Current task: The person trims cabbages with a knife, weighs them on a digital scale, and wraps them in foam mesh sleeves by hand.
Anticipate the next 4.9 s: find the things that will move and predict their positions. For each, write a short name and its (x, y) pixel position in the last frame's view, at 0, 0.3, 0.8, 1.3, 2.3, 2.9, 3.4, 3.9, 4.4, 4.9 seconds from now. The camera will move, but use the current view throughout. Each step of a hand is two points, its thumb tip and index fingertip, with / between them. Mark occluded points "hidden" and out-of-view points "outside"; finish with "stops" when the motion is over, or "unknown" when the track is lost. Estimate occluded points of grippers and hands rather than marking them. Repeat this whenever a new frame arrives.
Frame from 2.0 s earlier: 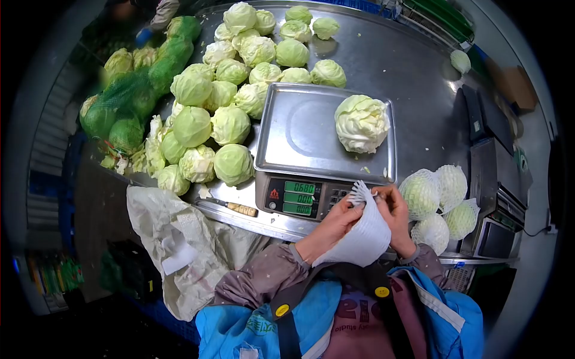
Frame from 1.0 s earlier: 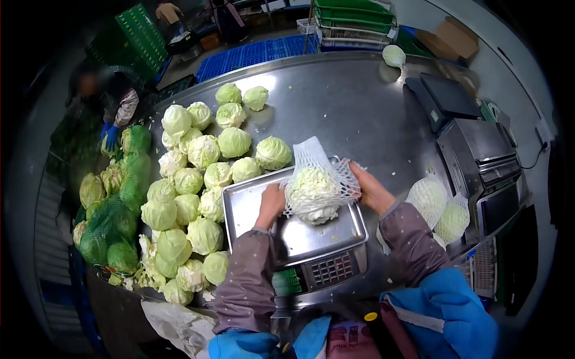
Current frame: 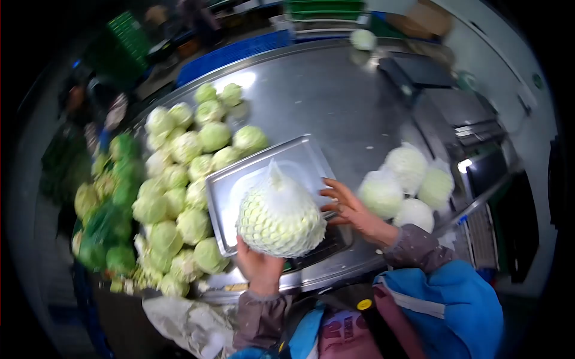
pale green cabbage: (280, 220) (382, 151) (421, 143) stops
pale green cabbage: (187, 146) (187, 146) (187, 146) (187, 146) (204, 143) (273, 195) stops
white foam mesh sleeve: (280, 215) (385, 151) (420, 141) (426, 142) stops
white foam mesh sleeve: hidden hidden hidden hidden hidden hidden (218, 341) (174, 307) (280, 271) (369, 238)
left hand: (247, 228)/(256, 206) (332, 216)/(348, 193) (267, 203)/(271, 194) (184, 158)/(169, 156) (189, 145)/(187, 142) (235, 256)/(208, 238) (215, 346)/(210, 348) (177, 310)/(174, 306) (287, 244)/(277, 223) (330, 244)/(338, 238)
right hand: (335, 205)/(326, 182) (417, 134)/(391, 132) (434, 130)/(430, 129) (399, 119)/(397, 107) (309, 155)/(302, 138) (282, 195)/(272, 164) (260, 199)/(248, 184) (221, 273)/(200, 255) (288, 233)/(289, 218) (363, 223)/(353, 216)

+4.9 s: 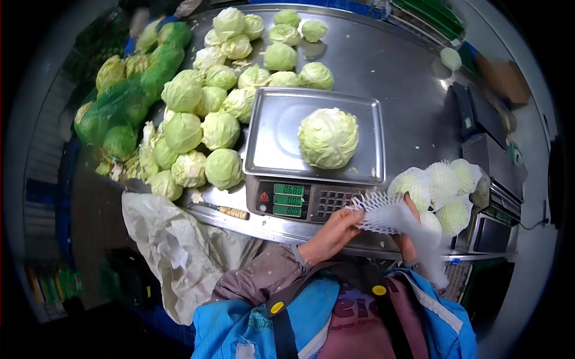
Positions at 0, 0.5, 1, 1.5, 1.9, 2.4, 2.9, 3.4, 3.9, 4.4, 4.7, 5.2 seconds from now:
pale green cabbage: (328, 138) (328, 138) (333, 160) (318, 190) (375, 185) (476, 205) (473, 201) (476, 201) (472, 191) stops
pale green cabbage: (229, 22) (229, 22) (229, 22) (229, 22) (229, 22) (229, 22) (229, 22) (231, 20) (242, 30) (324, 132) (326, 137) (334, 139)
white foam mesh sleeve: (400, 224) (352, 169) (334, 150) (326, 179) (381, 185) (478, 205) (475, 201) (478, 201) (474, 191) stops
torn cabbage leaf: hidden hidden hidden hidden hidden hidden hidden hidden hidden hidden (299, 160) (225, 202)
left hand: (360, 212)/(369, 211) (319, 181)/(328, 174) (305, 135)/(303, 132) (323, 169)/(342, 173) (378, 173)/(387, 164) (380, 157)/(384, 153) (240, 39)/(224, 32) (244, 23)/(231, 5) (220, 18)/(232, 21) (291, 106)/(313, 118) (303, 152)/(302, 150) (216, 207)/(222, 200)
right hand: (394, 209)/(386, 198) (405, 149)/(385, 139) (365, 136)/(353, 137) (386, 152)/(372, 149) (436, 204)/(428, 179) (495, 215)/(486, 203) (489, 213)/(496, 206) (486, 213)/(494, 205) (468, 154)/(470, 143) (354, 103)/(338, 101) (342, 125)/(343, 109) (362, 133)/(363, 122)

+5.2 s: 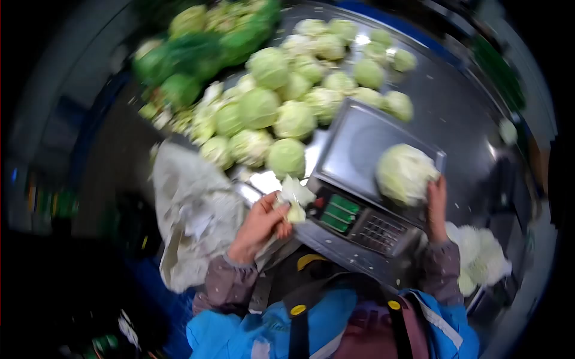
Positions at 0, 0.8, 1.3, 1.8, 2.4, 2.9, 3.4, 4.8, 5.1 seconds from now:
pale green cabbage: (406, 174) (403, 185) (403, 185) (403, 185) (403, 185) (403, 185) (403, 185) (439, 223) (478, 202)
white foam mesh sleeve: hidden (204, 214) (178, 223) (314, 241) (377, 215) (418, 194) (390, 231) (434, 225) (475, 201)
left hand: (285, 200)/(291, 195) (199, 218)/(199, 224) (166, 209)/(160, 208) (342, 199)/(343, 182) (405, 168)/(402, 167) (380, 193)/(387, 195) (374, 230)/(382, 211) (441, 196)/(451, 201) (472, 172)/(477, 183)
right hand: (430, 179)/(431, 168) (422, 162)/(423, 148) (395, 157)/(393, 150) (357, 204)/(361, 194) (431, 170)/(431, 169) (446, 210)/(438, 200) (451, 225)/(438, 208) (466, 232)/(461, 222) (487, 232)/(492, 223)

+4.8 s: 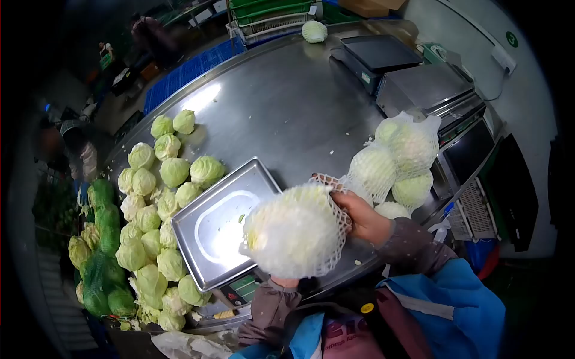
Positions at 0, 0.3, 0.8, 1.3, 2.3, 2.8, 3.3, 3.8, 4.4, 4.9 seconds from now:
pale green cabbage: (292, 232) (323, 143) (338, 143) (337, 137) (326, 131) (335, 132) (312, 130) stops
pale green cabbage: (167, 146) (167, 146) (167, 146) (167, 146) (152, 150) (218, 224) (224, 230) stops
white foam mesh sleeve: (297, 230) (322, 144) (338, 142) (337, 135) (324, 130) (333, 131) (311, 131) stops
white foam mesh sleeve: hidden hidden hidden hidden hidden hidden hidden (218, 356) (224, 342) (335, 312)
left hand: (261, 220)/(281, 203) (282, 140)/(304, 132) (321, 133)/(328, 131) (152, 179)/(151, 174) (146, 145)/(141, 149) (200, 224)/(196, 204) (191, 332)/(185, 328) (211, 340)/(210, 347) (226, 354)/(216, 330) (293, 299)/(279, 277)
right hand: (333, 192)/(319, 192) (364, 147)/(362, 129) (347, 123)/(343, 114) (344, 129)/(340, 113) (330, 143)/(324, 113) (338, 140)/(330, 114) (281, 164)/(269, 145) (241, 229)/(228, 219) (206, 313)/(193, 285) (284, 289)/(280, 283)

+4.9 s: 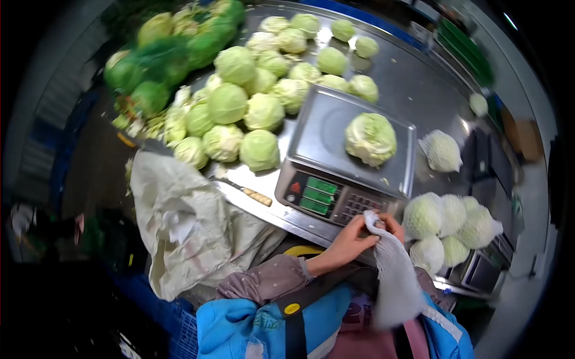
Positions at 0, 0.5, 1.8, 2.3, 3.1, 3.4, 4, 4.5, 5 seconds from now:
pale green cabbage: (370, 138) (370, 138) (367, 143) (392, 174) (437, 179) stops
whitish ragged cabbage: (262, 44) (262, 44) (262, 44) (262, 44) (262, 44) (262, 44) (266, 42) (325, 34) (370, 130)
white foam mesh sleeve: (394, 274) (421, 258) (371, 138) (394, 173) (435, 178) stops
left hand: (375, 237)/(376, 211) (377, 235)/(378, 225) (345, 123)/(341, 123) (384, 161)/(391, 158) (442, 152)/(441, 153) (313, 44)/(299, 32) (276, 50)/(271, 33) (322, 17)/(314, 28) (367, 111)/(355, 115)
right hand: (374, 223)/(372, 216) (384, 223)/(386, 220) (397, 136)/(387, 137) (435, 157)/(425, 151) (438, 176)/(443, 166) (438, 176)/(443, 166) (441, 175)/(444, 167) (440, 175)/(445, 166) (426, 168)/(432, 154)

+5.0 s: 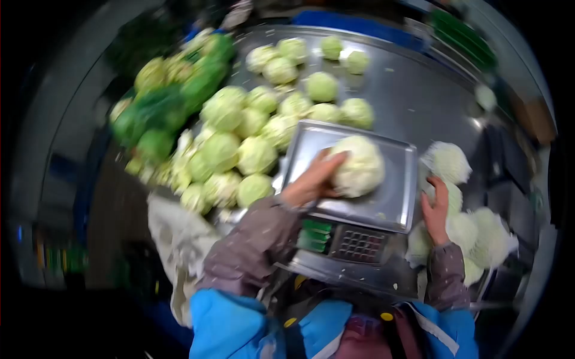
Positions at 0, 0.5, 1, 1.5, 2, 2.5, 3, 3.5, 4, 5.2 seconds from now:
whitish ragged cabbage: (356, 166) (363, 177) stops
white foam mesh sleeve: hidden hidden (197, 257) (224, 255) (444, 277) (347, 291) (408, 279) (407, 281) (400, 281) (400, 301)
left hand: (346, 151)/(341, 150) (179, 242)/(176, 240) (183, 250)/(186, 252) (221, 260)/(218, 237) (361, 201)/(377, 196) (352, 240)/(364, 248) (336, 178)/(339, 171) (356, 160)/(355, 154) (354, 157)/(352, 153) (348, 274)/(360, 257)
right hand: (425, 194)/(430, 178) (383, 220)/(379, 211) (318, 247)/(313, 242) (268, 272)/(259, 231) (386, 195)/(390, 193) (387, 269)/(370, 264) (388, 246)/(379, 240) (388, 248)/(380, 242) (384, 250)/(375, 243) (381, 267)/(371, 256)

